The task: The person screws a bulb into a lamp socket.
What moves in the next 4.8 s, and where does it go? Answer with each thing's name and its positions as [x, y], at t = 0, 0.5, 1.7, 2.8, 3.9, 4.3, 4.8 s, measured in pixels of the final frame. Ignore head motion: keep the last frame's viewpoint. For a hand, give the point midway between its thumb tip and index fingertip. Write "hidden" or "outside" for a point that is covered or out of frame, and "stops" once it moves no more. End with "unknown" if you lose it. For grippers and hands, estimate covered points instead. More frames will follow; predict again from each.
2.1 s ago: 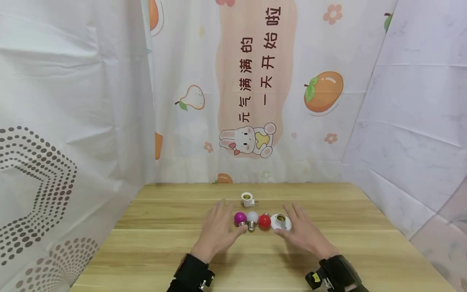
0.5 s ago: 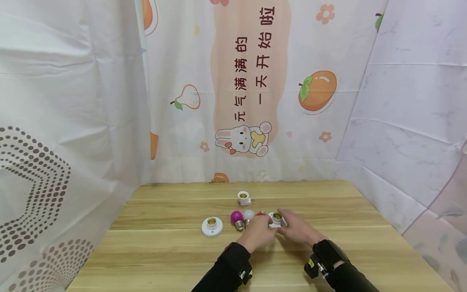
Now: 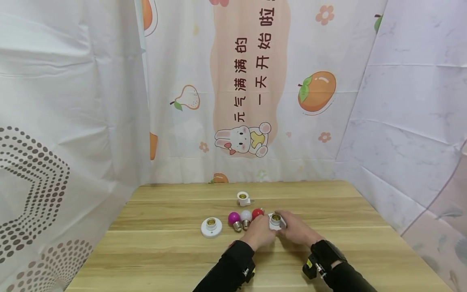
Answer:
white lamp socket with scalloped base: [276, 221] [276, 225] [273, 231] [259, 225] [249, 211] [245, 205] [240, 202]
left hand: [278, 231] [275, 234] [272, 241] [261, 230] [250, 212] [245, 203] [241, 197]
right hand: [280, 224] [281, 228] [276, 235] [265, 230] [257, 215] [255, 209] [250, 208]

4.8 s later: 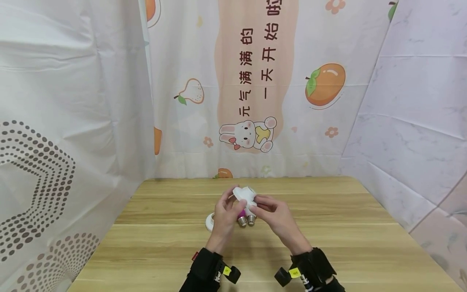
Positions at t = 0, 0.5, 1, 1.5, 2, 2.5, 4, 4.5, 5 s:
white lamp socket with scalloped base: [245, 199] [243, 198] [237, 194] stops
left hand: [246, 194] [245, 193] [237, 190] stops
right hand: [255, 204] [253, 206] [257, 200] [261, 197] [263, 205] [264, 214] [275, 213] [276, 212] [273, 208]

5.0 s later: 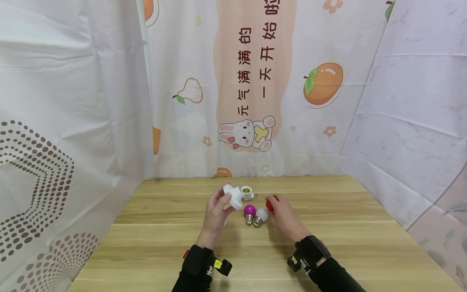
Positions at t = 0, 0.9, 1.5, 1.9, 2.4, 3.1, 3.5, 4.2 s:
red light bulb: [269, 205] [258, 202] [261, 197] [262, 194] [258, 197] [255, 200] stops
right hand: [272, 207] [259, 206] [262, 199] [263, 196] [259, 201] [254, 203] stops

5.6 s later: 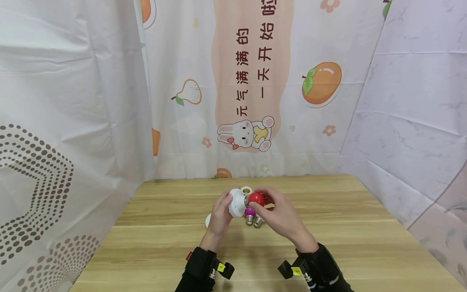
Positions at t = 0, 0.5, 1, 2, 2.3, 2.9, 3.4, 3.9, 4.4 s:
right hand: [255, 200] [253, 204] [254, 208] [254, 205] [254, 204] [253, 203] [252, 210] [255, 207] [255, 206]

